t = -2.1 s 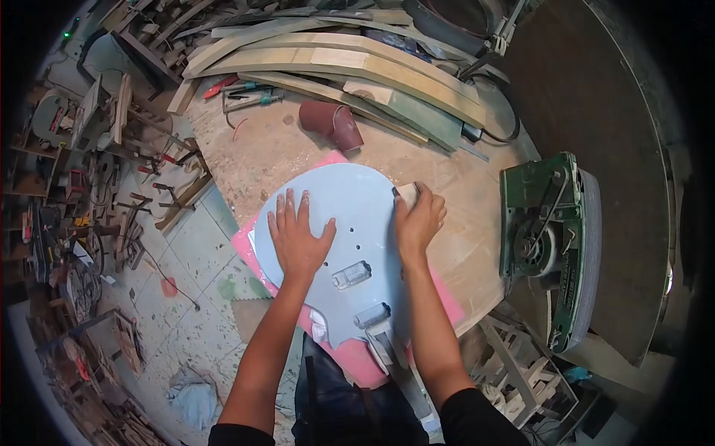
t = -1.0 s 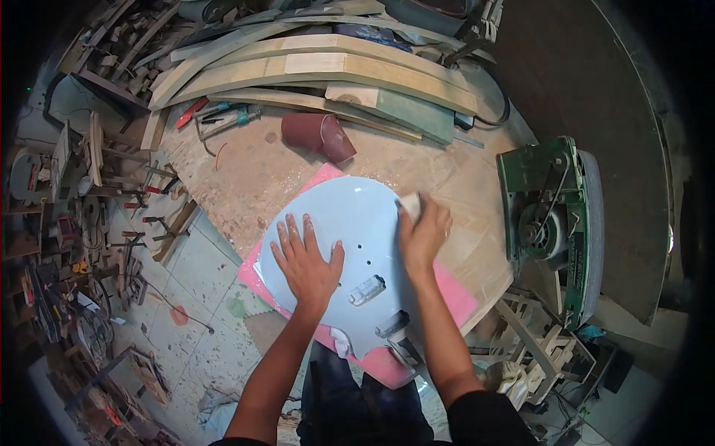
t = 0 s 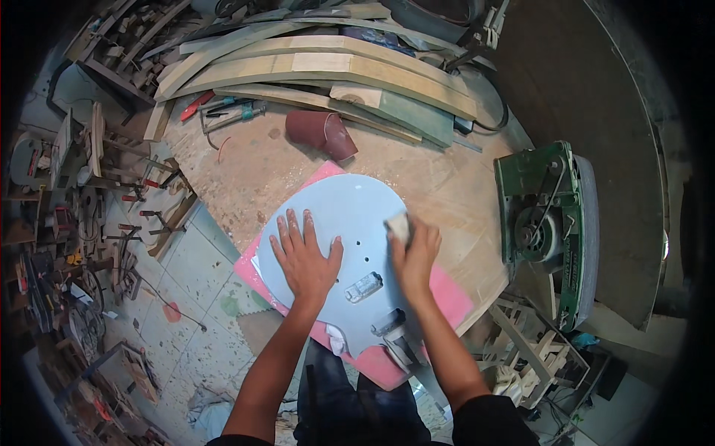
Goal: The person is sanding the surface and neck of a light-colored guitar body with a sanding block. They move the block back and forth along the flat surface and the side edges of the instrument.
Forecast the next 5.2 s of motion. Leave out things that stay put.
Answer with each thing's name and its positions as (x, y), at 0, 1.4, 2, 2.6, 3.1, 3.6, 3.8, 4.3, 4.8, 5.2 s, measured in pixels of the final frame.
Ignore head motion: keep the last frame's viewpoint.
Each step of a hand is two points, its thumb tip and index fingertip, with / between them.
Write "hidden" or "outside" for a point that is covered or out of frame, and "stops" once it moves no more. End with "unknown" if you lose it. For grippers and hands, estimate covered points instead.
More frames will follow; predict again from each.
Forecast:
wooden sanding block wrapped in sandpaper: (399, 227) (408, 219) (410, 242) (416, 215) (407, 214) (395, 232) (393, 256) (410, 306) stops
right hand: (394, 230)/(413, 208) (401, 244)/(415, 221) (406, 248)/(422, 224) (412, 228)/(427, 204) (401, 236)/(413, 208) (395, 244)/(404, 217) (390, 268)/(397, 240) (408, 310)/(409, 285) (412, 314)/(418, 290) (408, 314)/(419, 291)

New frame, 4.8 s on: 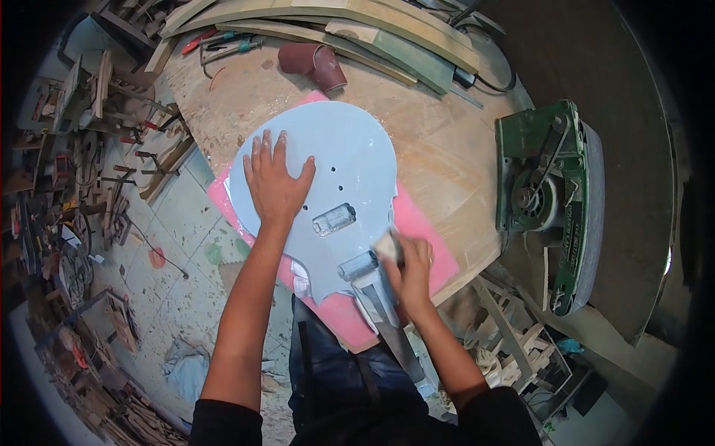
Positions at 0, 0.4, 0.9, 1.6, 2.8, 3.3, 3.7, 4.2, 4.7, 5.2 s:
wooden sanding block wrapped in sandpaper: (388, 248) (385, 250) (382, 249) (388, 260) (400, 245) (399, 263) (402, 268) (397, 291) (400, 267) (402, 241)
right hand: (385, 264)/(394, 237) (380, 263)/(394, 238) (381, 267)/(390, 240) (379, 274)/(397, 252) (391, 262)/(407, 241) (391, 273)/(408, 252) (392, 274)/(410, 254) (390, 289)/(407, 269) (390, 276)/(409, 256) (392, 256)/(412, 234)

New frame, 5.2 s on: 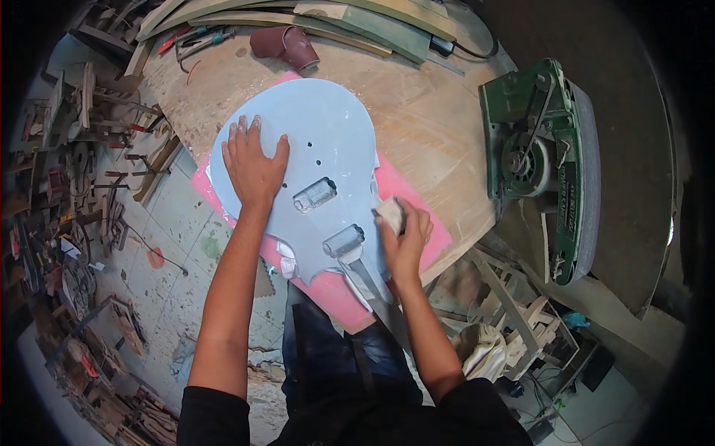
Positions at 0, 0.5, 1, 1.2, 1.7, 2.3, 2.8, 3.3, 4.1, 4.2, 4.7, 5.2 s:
wooden sanding block wrapped in sandpaper: (390, 214) (384, 226) (383, 250) (379, 207) (378, 228) (385, 253) (385, 216) (384, 230) (432, 303) (439, 305) (433, 305) (390, 310)
right hand: (381, 230)/(400, 206) (376, 238)/(394, 214) (374, 253)/(390, 229) (373, 224)/(389, 199) (373, 241)/(385, 215) (376, 261)/(392, 238) (377, 233)/(395, 209) (374, 241)/(393, 218) (420, 306)/(436, 292) (427, 307)/(444, 294) (453, 293)/(438, 281) (409, 287)/(380, 282)

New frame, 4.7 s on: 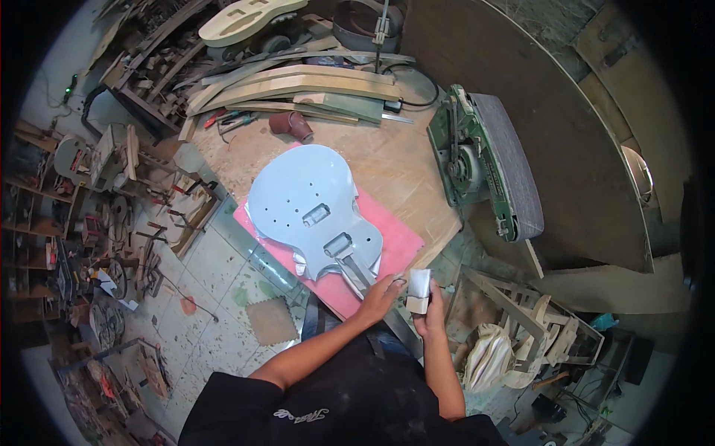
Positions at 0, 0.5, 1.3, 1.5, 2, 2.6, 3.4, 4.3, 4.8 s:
wooden sanding block wrapped in sandpaper: (418, 294) (376, 291) (373, 295) (372, 296) (375, 296) (370, 305) (349, 200) (354, 213) (369, 234)
left hand: (402, 290)/(402, 278) (368, 292)/(360, 270) (362, 295)/(359, 279) (360, 296)/(356, 280) (358, 299)/(354, 281) (351, 304)/(350, 280) (298, 204)/(280, 193) stops
right hand: (432, 281)/(419, 275) (387, 271)/(366, 272) (380, 273)/(363, 278) (376, 276)/(361, 282) (378, 271)/(360, 282) (373, 286)/(351, 290) (366, 224)/(351, 213) (367, 227)/(354, 218) (377, 242)/(366, 237)

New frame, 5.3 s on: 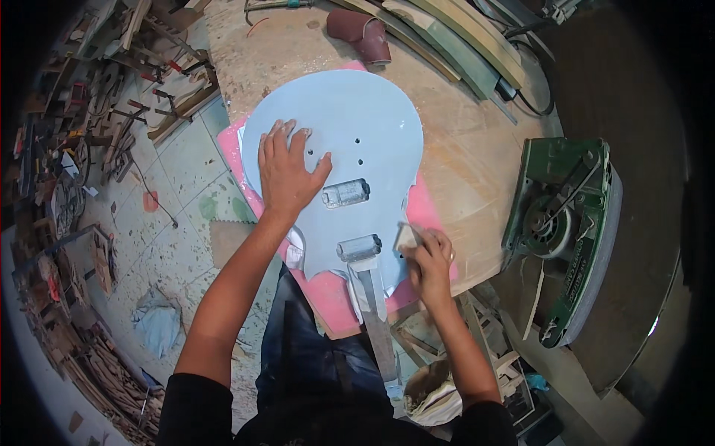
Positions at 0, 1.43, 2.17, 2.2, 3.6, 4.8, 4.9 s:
wooden sanding block wrapped in sandpaper: (408, 239) (390, 218) (397, 251) (396, 242) (394, 230) (409, 221) (406, 232)
right hand: (411, 251)/(404, 240) (393, 249)/(383, 236) (393, 272)/(389, 262) (390, 265)/(386, 255) (383, 251)/(386, 241) (395, 244)/(398, 238) (392, 250)/(395, 243)

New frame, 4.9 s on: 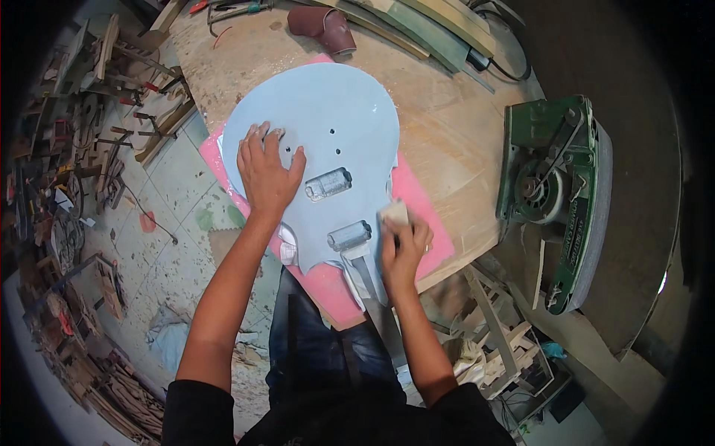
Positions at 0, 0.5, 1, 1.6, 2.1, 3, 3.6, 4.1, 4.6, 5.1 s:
wooden sanding block wrapped in sandpaper: (394, 215) (390, 249) (388, 259) (395, 203) (373, 189) (380, 173) (378, 185) (385, 152) stops
right hand: (383, 235)/(385, 228) (380, 254)/(383, 250) (378, 261)/(380, 257) (382, 229)/(385, 223) (370, 215)/(371, 206) (373, 187)/(378, 179) (371, 199)/(377, 191) (377, 173)/(382, 163) (376, 172)/(382, 165) (381, 172)/(387, 162)

